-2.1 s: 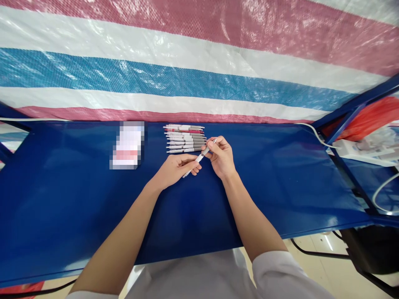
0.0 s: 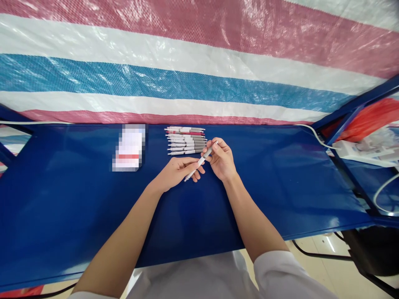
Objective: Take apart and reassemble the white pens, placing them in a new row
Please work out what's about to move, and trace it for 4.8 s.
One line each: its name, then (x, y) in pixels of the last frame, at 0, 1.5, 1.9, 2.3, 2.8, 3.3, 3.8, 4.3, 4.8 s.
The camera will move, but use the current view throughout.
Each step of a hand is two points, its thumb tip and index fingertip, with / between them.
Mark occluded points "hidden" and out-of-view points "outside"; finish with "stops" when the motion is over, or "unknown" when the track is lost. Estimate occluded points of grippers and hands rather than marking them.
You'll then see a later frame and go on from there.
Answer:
left hand: (202, 164)/(204, 169) (201, 165)/(201, 164) (201, 163)/(203, 170) (203, 167)/(203, 170) (202, 164)/(203, 170) (202, 167)/(205, 173) (199, 162)/(200, 159) (201, 163)/(202, 170) (202, 163)/(203, 169)
right hand: (213, 144)/(213, 143) (211, 143)/(218, 148) (213, 145)/(214, 142) (216, 145)/(220, 148) (216, 143)/(216, 140) (218, 149)/(215, 145) (211, 141)/(214, 144) (218, 148)/(217, 144) (216, 143)/(220, 147)

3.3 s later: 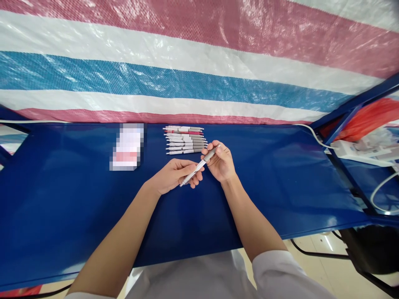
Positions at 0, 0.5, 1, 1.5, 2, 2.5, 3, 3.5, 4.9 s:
white pen with grey grip: (200, 165) (199, 156) (200, 161) (202, 158) (200, 161) (200, 161) (200, 158) (200, 156) (176, 146)
left hand: (200, 166)/(203, 173) (197, 161)/(198, 158) (199, 162)/(200, 170) (200, 162)/(201, 168) (200, 165)/(202, 168) (199, 167)/(204, 170) (200, 163)/(200, 167) (200, 162)/(200, 164) (187, 145)/(184, 142)
right hand: (216, 148)/(213, 144) (209, 141)/(212, 144) (216, 147)/(215, 144) (214, 142)/(218, 146) (214, 143)/(215, 143) (212, 145)/(210, 141) (211, 143)/(211, 141) (211, 143)/(212, 142) (199, 153)/(199, 147)

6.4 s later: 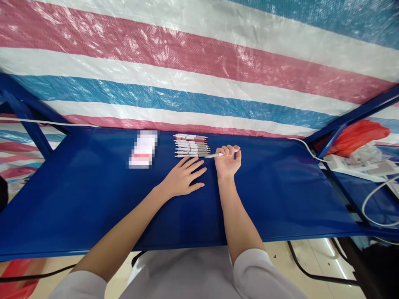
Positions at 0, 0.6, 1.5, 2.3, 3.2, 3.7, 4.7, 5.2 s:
right hand: (239, 148)/(240, 149) (240, 148)/(237, 155) (243, 147)/(238, 154) (243, 149)/(240, 155) (242, 149)/(239, 156) (243, 149)/(239, 156) (245, 149)/(240, 155) (249, 151)/(241, 157)

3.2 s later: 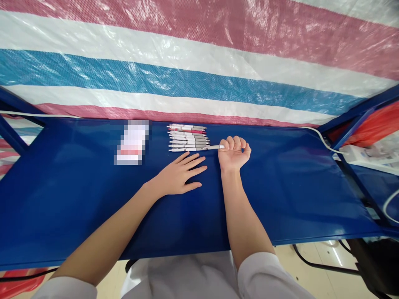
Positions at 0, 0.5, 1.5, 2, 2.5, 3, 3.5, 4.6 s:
white pen with grey grip: (224, 147) (224, 147) (224, 147) (225, 149) (223, 150) (220, 154) (208, 156) (229, 139)
right hand: (247, 141)/(243, 149) (247, 141)/(243, 149) (250, 141)/(244, 148) (255, 143)/(245, 150) (254, 142)/(243, 151) (254, 144)/(238, 157) (223, 149)/(220, 142) (230, 140)/(222, 139)

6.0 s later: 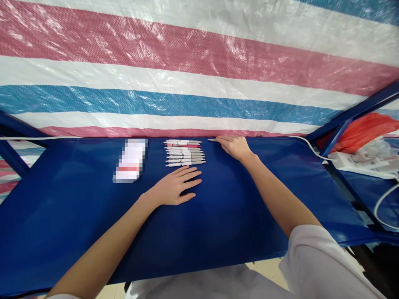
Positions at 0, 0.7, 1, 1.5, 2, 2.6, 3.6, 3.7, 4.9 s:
white pen with grey grip: (185, 164) (185, 164) (185, 164) (185, 164) (189, 164) (191, 164) (197, 164) stops
left hand: (194, 195)/(204, 181) (194, 194)/(203, 183) (187, 196)/(193, 183) (184, 188)/(189, 177) (188, 168)/(190, 165) (187, 168)/(192, 164) (198, 170)/(199, 172) (199, 170)/(200, 174) (195, 170)/(195, 167)
right hand: (222, 141)/(215, 139) (213, 160)/(207, 155) (200, 185)/(198, 172) (197, 191)/(195, 177) (198, 190)/(195, 176) (199, 186)/(196, 174) (203, 151)/(204, 149) stops

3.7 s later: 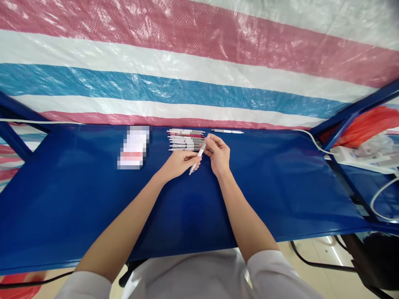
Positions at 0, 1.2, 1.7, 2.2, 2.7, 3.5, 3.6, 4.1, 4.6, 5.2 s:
left hand: (202, 158)/(203, 162) (198, 158)/(198, 155) (199, 159)/(200, 156) (202, 161)/(200, 155) (200, 160)/(202, 163) (199, 162)/(200, 158) stops

